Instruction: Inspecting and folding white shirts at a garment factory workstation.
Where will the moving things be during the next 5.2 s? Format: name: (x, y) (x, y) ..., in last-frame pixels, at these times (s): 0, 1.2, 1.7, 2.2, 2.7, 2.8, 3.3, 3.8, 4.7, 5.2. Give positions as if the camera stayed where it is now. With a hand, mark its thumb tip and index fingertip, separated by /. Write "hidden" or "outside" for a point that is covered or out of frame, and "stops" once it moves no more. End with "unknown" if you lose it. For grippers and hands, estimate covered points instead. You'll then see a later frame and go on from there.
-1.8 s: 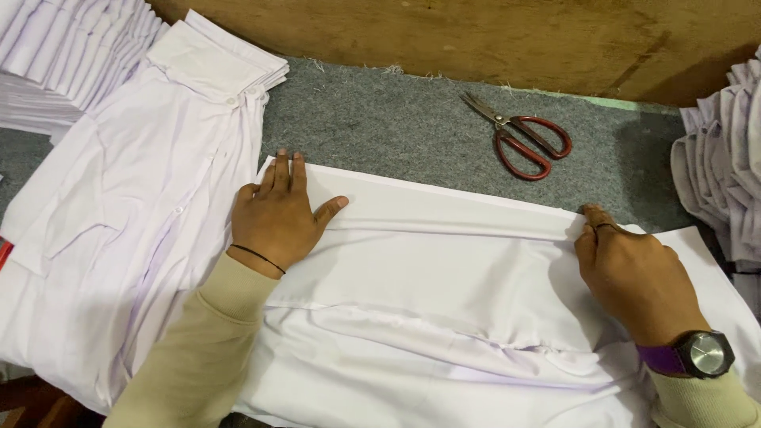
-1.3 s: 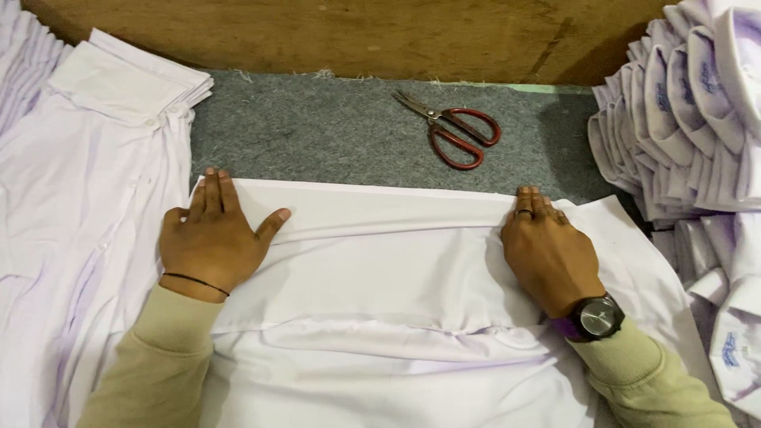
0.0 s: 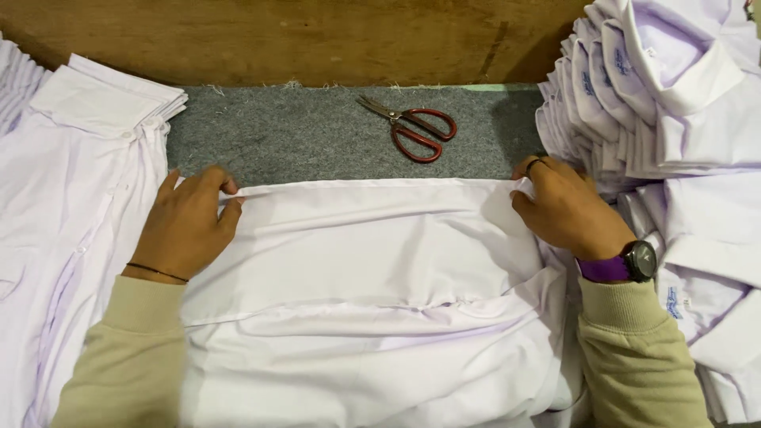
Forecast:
white collared shirt with blue label: (375, 303) outside (364, 424) (405, 335) (379, 319) (382, 320) (378, 310) stops
left hand: (234, 205)/(230, 195) outside (236, 375)/(241, 387) (235, 273)/(240, 268) (257, 210)/(245, 172) (281, 212)/(273, 155) (322, 225)/(294, 185) (299, 202)/(265, 166) (355, 257)/(360, 251) (376, 238)/(381, 246)
right hand: (517, 198)/(516, 179) (568, 421)/(580, 335) (503, 387)/(501, 386) unknown

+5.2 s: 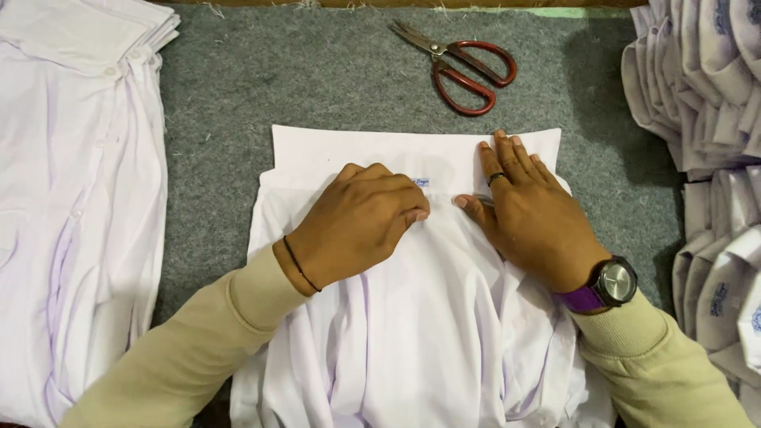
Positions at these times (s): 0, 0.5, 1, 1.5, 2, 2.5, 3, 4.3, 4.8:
white collared shirt with blue label: (410, 297) (410, 297) (410, 297) (410, 297) (410, 275) (410, 266) (414, 257) (420, 272) (424, 272)
left hand: (412, 212)/(417, 221) (411, 191)/(419, 193) (358, 184)/(369, 124) (349, 191)/(369, 153) (272, 150)/(261, 158) (288, 175)/(272, 150) (284, 175)/(292, 158) (271, 171)/(279, 156) (300, 180)/(304, 174)
right hand: (461, 203)/(485, 144) (463, 205)/(488, 145) (464, 205)/(480, 145) (484, 188)/(492, 145) (583, 144)/(568, 147) (540, 172)/(576, 103) (539, 170)/(531, 155) (552, 171)/(553, 163) (560, 162)/(548, 166)

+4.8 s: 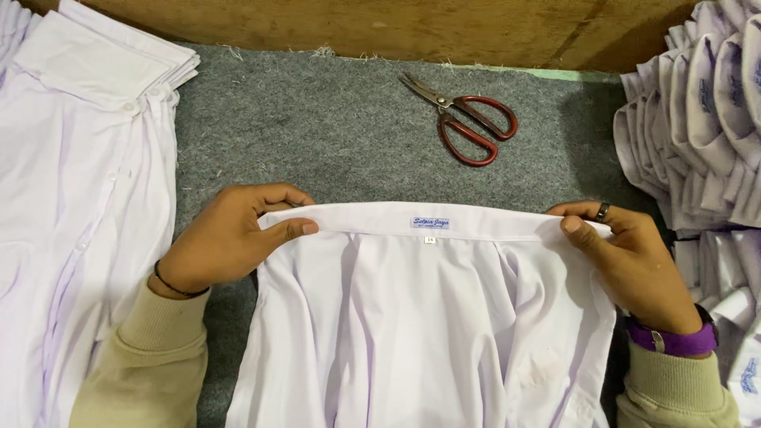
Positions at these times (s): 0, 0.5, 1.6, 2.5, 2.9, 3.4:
white collared shirt with blue label: (428, 319) (429, 317) (421, 328) (414, 333) stops
left hand: (314, 225)/(317, 217) (301, 208)/(309, 207) (422, 262)/(422, 211) (380, 250)/(371, 213) (332, 247)/(302, 205) (253, 193)/(238, 150)
right hand: (563, 220)/(551, 221) (563, 222)/(562, 225) (524, 223)/(530, 210) (507, 240)/(517, 219) (520, 241)/(529, 220) (531, 250)/(533, 207)

